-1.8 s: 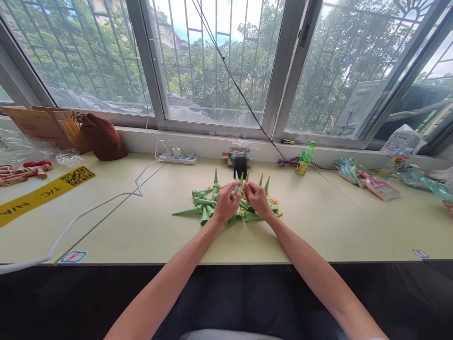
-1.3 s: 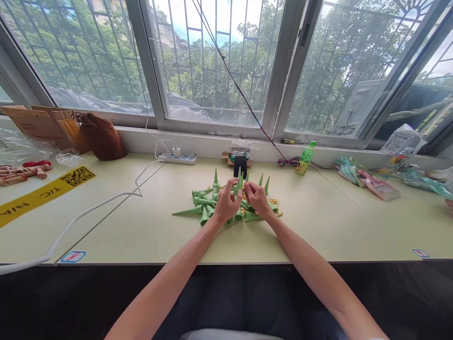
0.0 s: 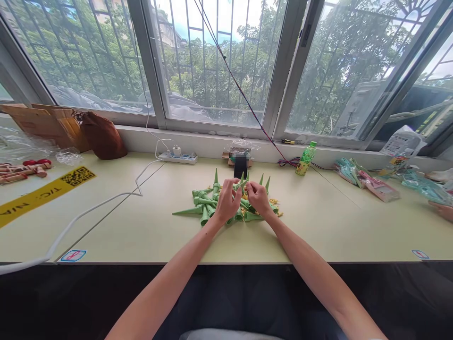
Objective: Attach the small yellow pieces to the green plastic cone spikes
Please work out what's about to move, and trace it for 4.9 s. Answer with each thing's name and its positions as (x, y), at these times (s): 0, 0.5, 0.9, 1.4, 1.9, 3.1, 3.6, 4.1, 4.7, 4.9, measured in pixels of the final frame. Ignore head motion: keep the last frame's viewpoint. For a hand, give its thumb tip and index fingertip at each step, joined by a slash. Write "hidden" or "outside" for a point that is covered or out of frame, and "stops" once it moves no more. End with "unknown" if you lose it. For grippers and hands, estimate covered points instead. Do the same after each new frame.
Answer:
left hand: (241, 189)/(241, 183) (241, 186)/(240, 184) (243, 188)/(241, 182) (245, 190)/(241, 182) (245, 190)/(242, 182) (244, 192)/(244, 180) (244, 194)/(247, 182) (243, 187)/(240, 182) (238, 182)/(239, 200) (239, 183)/(239, 200)

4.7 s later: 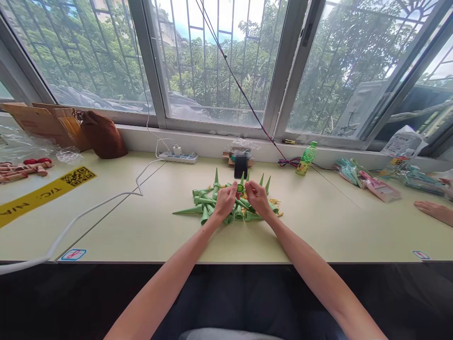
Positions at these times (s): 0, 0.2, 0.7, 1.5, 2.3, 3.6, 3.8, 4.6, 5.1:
left hand: (238, 182)/(239, 200) (240, 183)/(239, 199) (246, 189)/(244, 195) (247, 194)/(246, 189) (241, 192)/(248, 185) (243, 189)/(241, 183) (243, 190)/(242, 183) (243, 192)/(246, 185) (242, 188)/(241, 181)

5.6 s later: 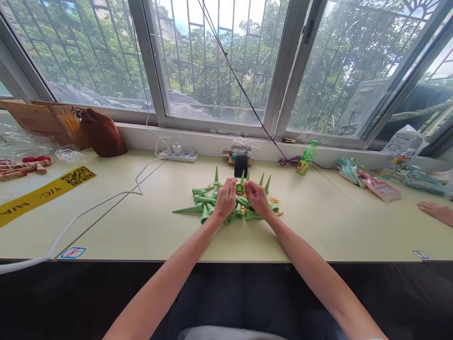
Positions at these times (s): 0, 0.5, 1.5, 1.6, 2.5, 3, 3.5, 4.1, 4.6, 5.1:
left hand: (235, 181)/(240, 183) (238, 185)/(240, 183) (245, 191)/(242, 182) (245, 192)/(244, 183) (244, 190)/(243, 181) (241, 190)/(244, 185) (241, 191)/(245, 185) (243, 195)/(246, 185) (240, 187)/(243, 181) (243, 185)/(242, 184)

